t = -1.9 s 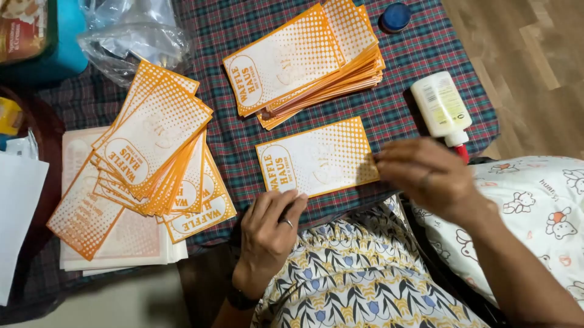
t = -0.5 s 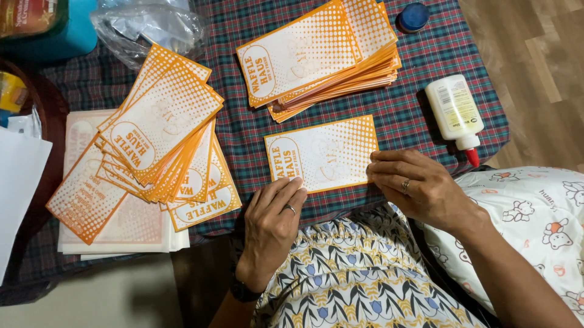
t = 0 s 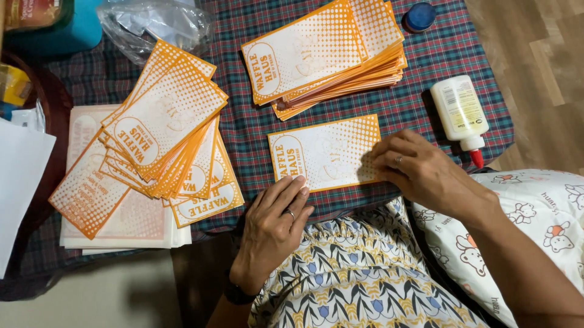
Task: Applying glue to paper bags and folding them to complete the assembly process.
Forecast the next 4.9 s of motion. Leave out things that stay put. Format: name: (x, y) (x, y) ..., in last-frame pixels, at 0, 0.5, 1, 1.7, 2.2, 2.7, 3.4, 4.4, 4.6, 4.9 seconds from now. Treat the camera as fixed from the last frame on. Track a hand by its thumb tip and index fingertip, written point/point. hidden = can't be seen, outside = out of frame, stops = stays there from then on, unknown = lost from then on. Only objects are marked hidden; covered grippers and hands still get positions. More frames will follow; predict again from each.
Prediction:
orange and white Waffle Haus paper bag: (326, 153) (326, 153) (325, 156) (326, 155) (326, 155) (341, 190) (324, 148) (331, 146) (335, 153) (333, 153)
left hand: (312, 207)/(306, 191) (327, 179)/(306, 186) (358, 145)/(353, 122) (339, 175)/(290, 129) (344, 186)/(285, 127) (327, 215)/(351, 176) (290, 158)/(276, 144) (306, 152)/(308, 147) (304, 149)/(306, 144) (293, 173)/(281, 153)
right hand: (374, 174)/(373, 168) (380, 176)/(370, 119) (376, 181)/(357, 121) (391, 173)/(364, 120) (381, 179)/(370, 142) (359, 77)/(334, 46) (382, 162)/(367, 160) (416, 154)/(387, 158) (377, 163)/(353, 156) (392, 169)/(370, 167)

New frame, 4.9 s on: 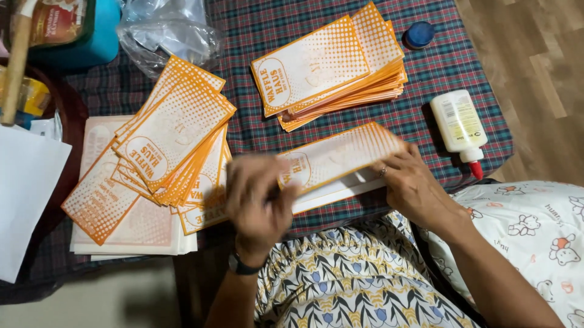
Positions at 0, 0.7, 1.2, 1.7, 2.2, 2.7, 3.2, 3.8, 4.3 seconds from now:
orange and white Waffle Haus paper bag: (338, 166) (335, 163) (336, 166) (350, 166) (356, 166) (357, 164) (358, 157) stops
left hand: (301, 185)/(289, 166) (333, 177)/(326, 182) (324, 172)/(332, 159) (333, 191)/(339, 180) (317, 200)/(324, 176) (319, 205)/(322, 190) (317, 189)/(321, 184) (313, 191)/(310, 192) (314, 193)/(309, 193)
right hand: (394, 182)/(374, 179) (459, 123)/(486, 88) (333, 226)/(322, 203) (338, 239)/(330, 211) (343, 233)/(324, 212) (344, 231)/(324, 211) (343, 226)/(323, 202) (338, 222)/(317, 204) (340, 222)/(318, 204)

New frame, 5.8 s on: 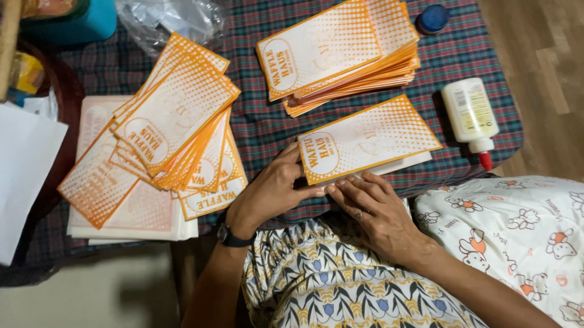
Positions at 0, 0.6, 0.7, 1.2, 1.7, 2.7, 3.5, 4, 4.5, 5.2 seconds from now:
left hand: (332, 196)/(329, 171) (330, 194)/(325, 170) (330, 195)/(325, 170) (328, 196)/(325, 172) (330, 197)/(325, 175) (324, 199)/(342, 184) (325, 196)/(341, 187) (345, 193)/(327, 176) (323, 199)/(318, 161) (403, 174)/(398, 158)
right hand: (343, 212)/(326, 190) (366, 218)/(358, 182) (384, 211)/(362, 178) (410, 192)/(396, 165) (422, 188)/(407, 160) (411, 191)/(348, 184) (473, 184)/(450, 147) (392, 193)/(373, 184) (412, 187)/(386, 181) (427, 170)/(425, 164)

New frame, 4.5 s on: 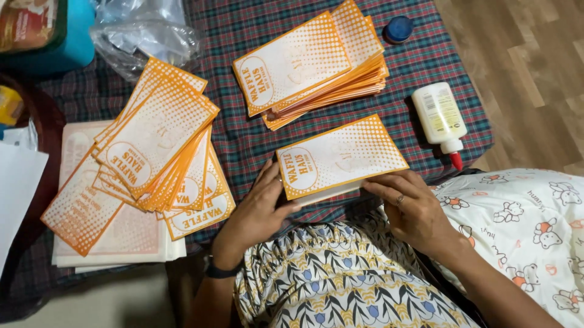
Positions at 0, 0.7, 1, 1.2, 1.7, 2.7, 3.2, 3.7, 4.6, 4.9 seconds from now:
white glue bottle with red nozzle: (440, 116) (440, 116) (440, 116) (440, 116) (440, 116) (434, 118) (447, 113) (424, 112) (460, 151) (437, 162)
left hand: (303, 209)/(297, 172) (378, 179)/(372, 164) (381, 183)/(374, 168) (382, 182)/(377, 174) (382, 182)/(372, 182) (375, 174)/(355, 155) (373, 170)/(353, 165) (381, 183)/(358, 155) (373, 177)/(354, 158) (369, 175)/(361, 126)
right hand: (386, 191)/(361, 187) (400, 174)/(396, 168) (398, 173)/(396, 170) (397, 172)/(398, 170) (396, 171)/(397, 169) (433, 125)/(455, 94) (440, 133)/(464, 110) (415, 125)/(444, 100) (456, 170)/(480, 140) (432, 182)/(453, 147)

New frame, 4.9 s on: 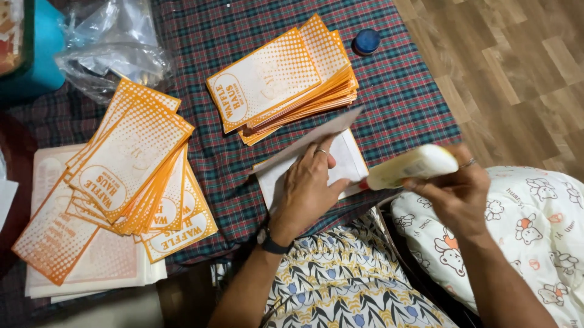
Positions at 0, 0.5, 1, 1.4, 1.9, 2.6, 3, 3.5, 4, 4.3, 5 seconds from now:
orange and white Waffle Haus paper bag: (309, 168) (306, 158) (306, 168) (309, 171) (307, 171) (306, 175) (305, 174) (302, 171) (323, 207) (320, 217) (293, 174)
white glue bottle with red nozzle: (411, 169) (325, 202) (426, 127) (413, 125) stops
left hand: (347, 184)/(336, 136) (324, 140)/(332, 164) (339, 202)/(331, 194) (300, 216)/(293, 213) (294, 219)/(289, 205) (284, 219)/(281, 206) (283, 218)/(279, 203) (278, 208)/(275, 206) (272, 220)/(264, 204) (266, 217)/(260, 205) (269, 223)/(276, 204)
right hand: (407, 188)/(425, 153) (320, 216)/(330, 189) (426, 135)/(432, 117) (418, 121)/(432, 115) (360, 195)/(346, 180) (357, 202)/(344, 189) (355, 201)/(343, 187) (351, 196)/(344, 185) (375, 197)/(368, 180) (378, 189)/(370, 179) (337, 209)/(328, 198)

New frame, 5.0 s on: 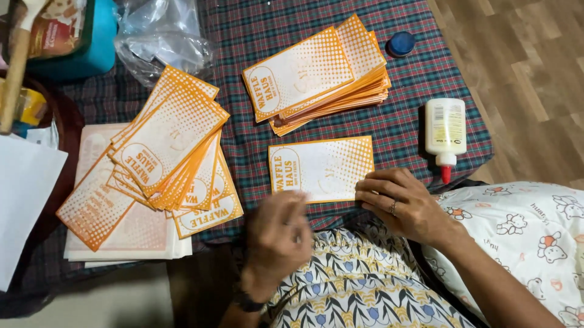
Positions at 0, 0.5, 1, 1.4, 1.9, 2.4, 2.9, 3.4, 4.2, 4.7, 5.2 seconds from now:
orange and white Waffle Haus paper bag: (322, 169) (321, 171) (320, 172) (325, 172) (328, 177) (347, 207) (351, 229) (350, 234) (336, 173) (318, 176) (318, 177)
left hand: (297, 213)/(307, 195) (350, 224)/(350, 197) (339, 213)/(333, 190) (313, 214)/(307, 190) (294, 218)/(288, 198) (290, 218)/(288, 216) (290, 226)/(286, 221) (289, 228)/(285, 223) (280, 193)/(281, 189) (279, 212)/(281, 207) (286, 214)/(278, 211)
right hand: (362, 207)/(355, 195) (390, 190)/(375, 180) (365, 210)/(358, 193) (375, 208)/(366, 188) (378, 204)/(371, 192) (403, 200)/(399, 188) (407, 208)/(406, 197) (401, 208)/(404, 202) (421, 187)/(404, 179) (372, 204)/(366, 195) (362, 199)/(363, 191)

